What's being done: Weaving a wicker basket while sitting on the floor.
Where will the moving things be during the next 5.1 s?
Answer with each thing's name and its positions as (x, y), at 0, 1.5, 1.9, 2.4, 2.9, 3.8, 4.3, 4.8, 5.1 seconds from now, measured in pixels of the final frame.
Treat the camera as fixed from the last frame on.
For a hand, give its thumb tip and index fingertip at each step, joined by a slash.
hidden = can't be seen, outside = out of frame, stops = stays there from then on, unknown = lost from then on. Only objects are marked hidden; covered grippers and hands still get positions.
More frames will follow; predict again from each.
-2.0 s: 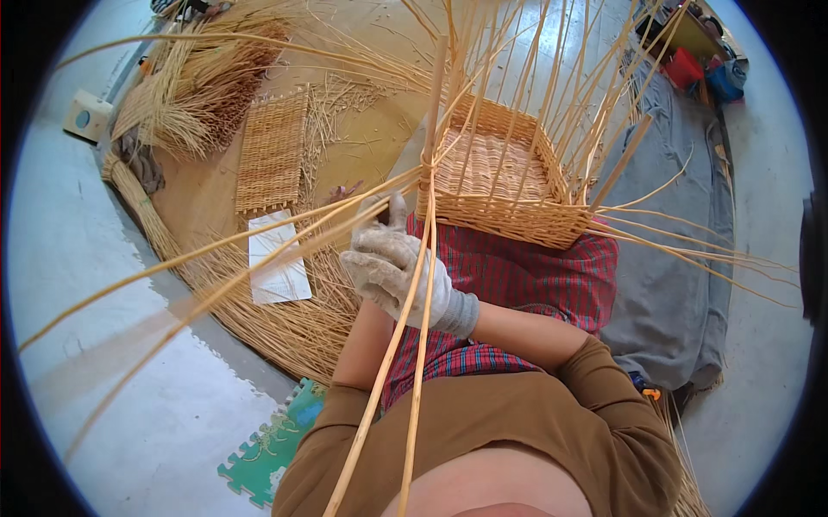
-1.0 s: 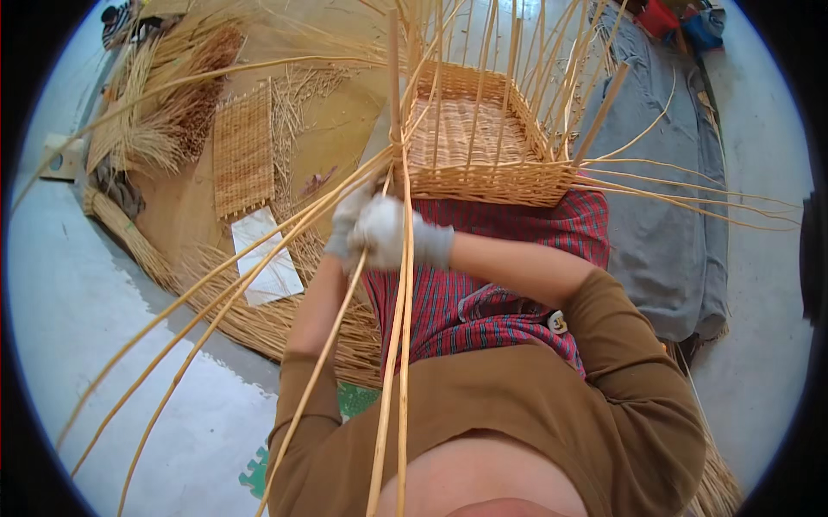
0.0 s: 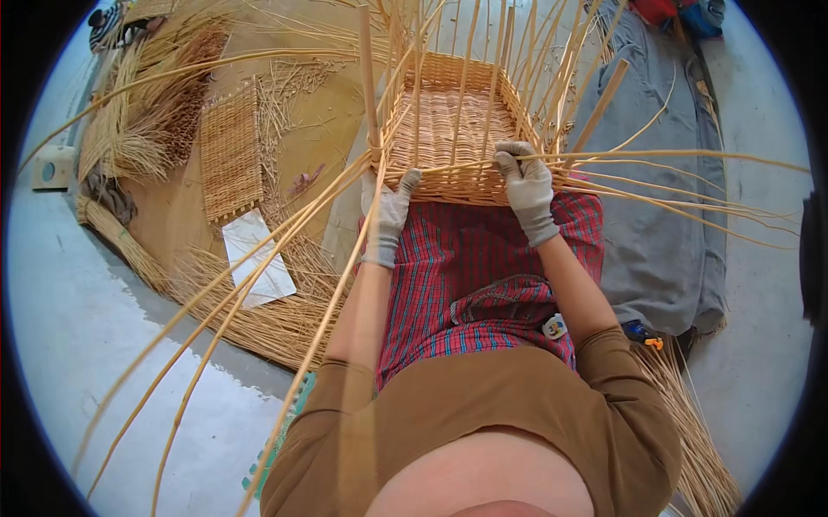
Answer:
unfinished rectangular wicker basket: (455, 132) (464, 133) (469, 132) (460, 136) (457, 136) (476, 141) (459, 132) stops
left hand: (413, 169)/(379, 154) (452, 155)/(450, 165) (467, 148)/(458, 156) (500, 152)/(492, 148) (501, 155)/(496, 153) (362, 212)/(362, 195) (418, 151)/(415, 137) (426, 155)/(431, 152) (434, 152)/(433, 158)
right hand: (502, 156)/(498, 148) (496, 128)/(502, 111) (542, 157)/(551, 147) (566, 155)/(571, 143) (557, 187)/(559, 173) (389, 264)/(371, 266) (489, 129)/(489, 121) (433, 63)/(465, 23) (506, 119)/(499, 108)

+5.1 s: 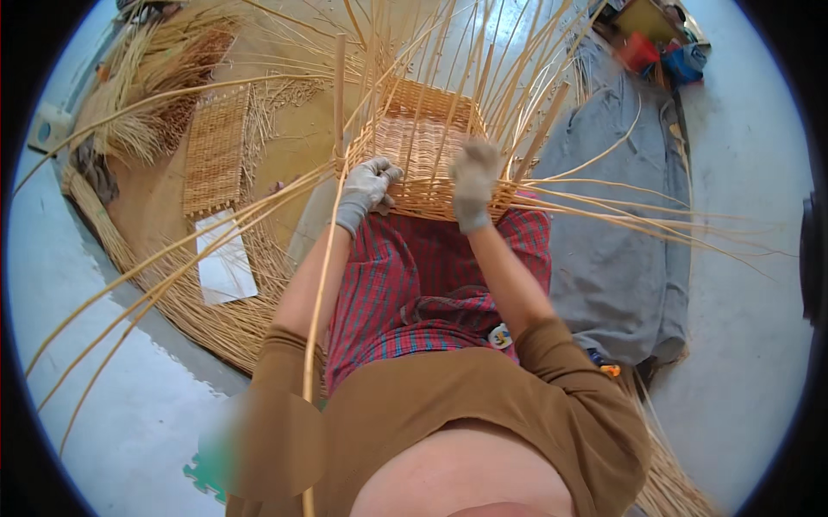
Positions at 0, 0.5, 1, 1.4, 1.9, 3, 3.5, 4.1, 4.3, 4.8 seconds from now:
unfinished rectangular wicker basket: (424, 153) (431, 154) (433, 153) (431, 154) (427, 156) (435, 154) (431, 148) (435, 147) (456, 145) (456, 156)
left hand: (401, 170)/(400, 176) (418, 162)/(403, 168) (448, 164)/(441, 174) (437, 173)/(431, 168) (486, 171)/(478, 178) (450, 160)/(455, 151) (543, 100)/(536, 113) (318, 173)/(326, 171) (313, 97)/(344, 96) (332, 111)/(354, 113)
right hand: (468, 142)/(464, 132) (476, 153)/(471, 156) (471, 111)/(482, 72) (532, 184)/(536, 180) (560, 100)/(586, 82) (530, 154)/(542, 140) (488, 170)/(503, 170) (514, 132)/(524, 140) (546, 100)/(551, 113) (553, 121)/(561, 136)

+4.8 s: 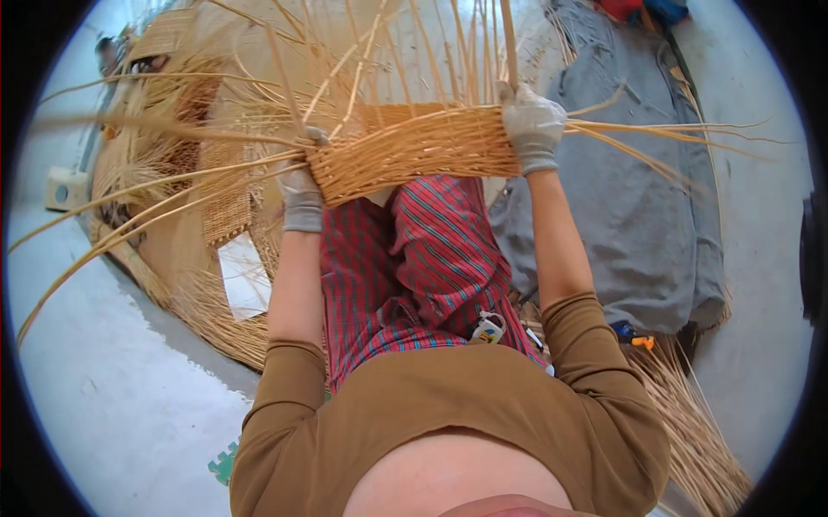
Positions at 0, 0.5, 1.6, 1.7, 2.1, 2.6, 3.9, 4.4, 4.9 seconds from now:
unfinished rectangular wicker basket: (411, 149) (409, 143) (407, 163) (406, 161) (404, 159) (408, 148) (410, 173) (420, 183) (417, 178)
left hand: (292, 140)/(311, 136) (397, 193)/(368, 152) (384, 202)/(372, 130) (388, 199)/(380, 134) (380, 189)/(376, 134) (289, 121)/(323, 120) (340, 214)/(322, 196) (318, 272)/(315, 244) (307, 229)/(314, 212)
right hand: (502, 84)/(518, 98) (465, 159)/(471, 88) (416, 202)/(409, 119) (405, 202)/(394, 127) (399, 187)/(396, 127) (467, 127)/(501, 105) (467, 196)/(497, 171) (325, 316)/(311, 297) (438, 177)/(433, 187)

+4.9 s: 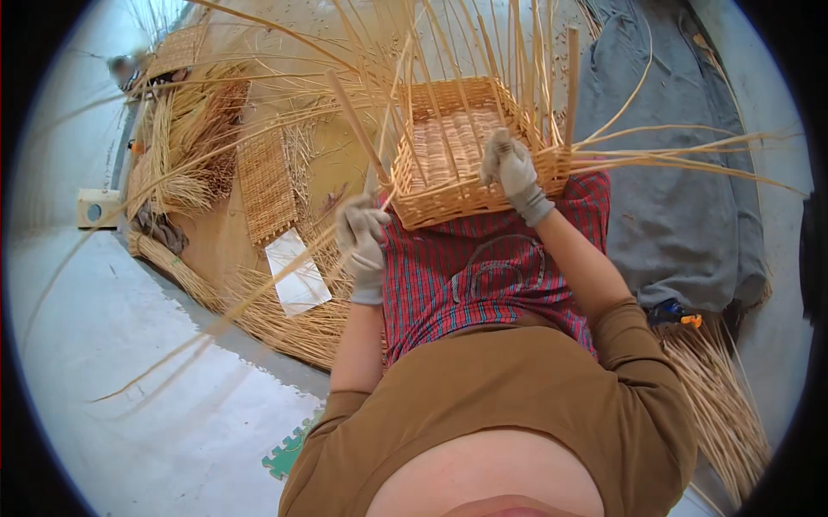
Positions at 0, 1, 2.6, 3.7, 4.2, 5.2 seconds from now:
left hand: (360, 210)/(366, 193) (421, 184)/(403, 181) (465, 169)/(462, 172) (506, 147)/(499, 141) (493, 171)/(480, 149) (402, 219)/(386, 198)
right hand: (490, 151)/(485, 162) (385, 97)/(367, 74) (514, 124)/(512, 122) (534, 93)/(534, 76) (523, 155)/(520, 143) (390, 128)/(380, 117)

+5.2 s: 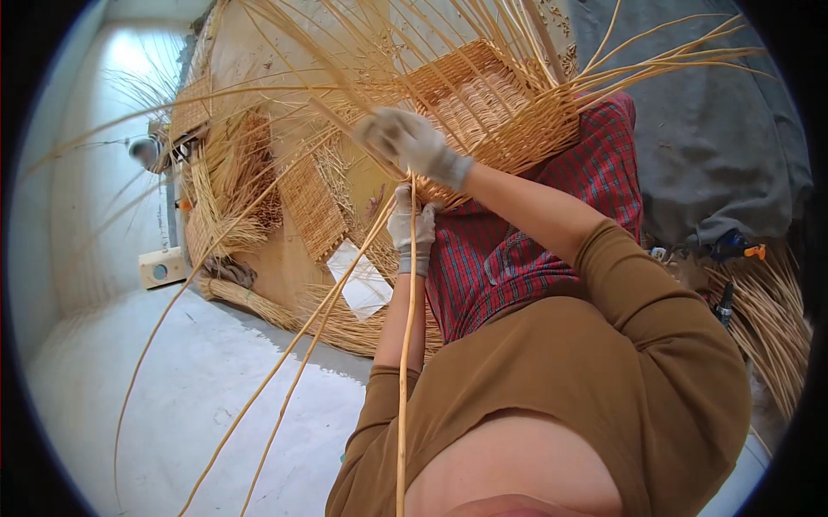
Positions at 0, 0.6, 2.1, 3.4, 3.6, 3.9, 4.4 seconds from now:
unfinished rectangular wicker basket: (485, 123) (454, 124) (466, 125) (453, 125) (453, 125) (457, 124) (446, 123)
left hand: (428, 210)/(405, 194) (438, 160)/(433, 156) (484, 108)/(474, 113) (393, 218)/(385, 216) (399, 224)/(394, 220) (420, 231)/(409, 212) (398, 222)/(394, 216)
right hand: (369, 136)/(358, 128) (462, 124)/(455, 120) (556, 73)/(554, 65) (444, 240)/(432, 237) (407, 308)/(382, 301) (440, 320)/(442, 308) (494, 117)/(484, 125)

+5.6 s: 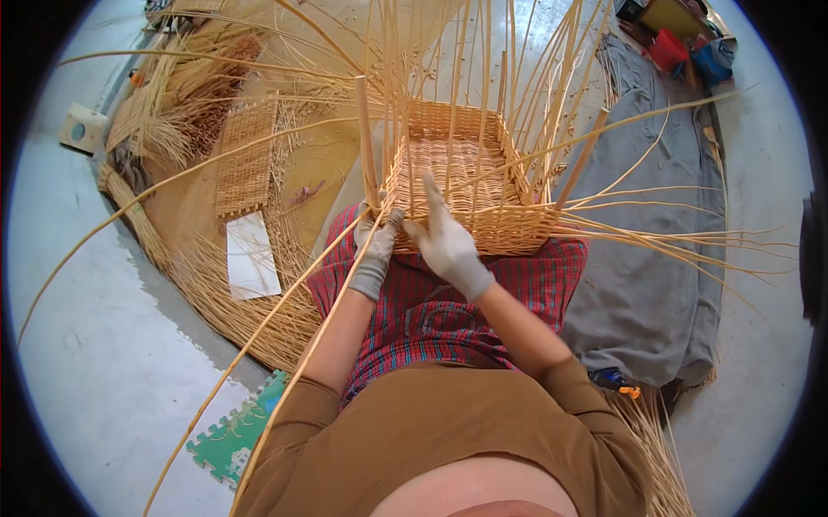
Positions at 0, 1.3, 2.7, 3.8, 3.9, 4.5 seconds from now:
left hand: (399, 210)/(384, 195) (460, 178)/(434, 151) (415, 268)/(422, 253) (440, 198)/(441, 187) (446, 196)/(447, 185) (470, 192)/(458, 183)
right hand: (424, 217)/(434, 172) (522, 210)/(517, 203) (443, 185)/(433, 174) (498, 187)/(508, 168) (516, 208)/(519, 194) (545, 205)/(549, 204)

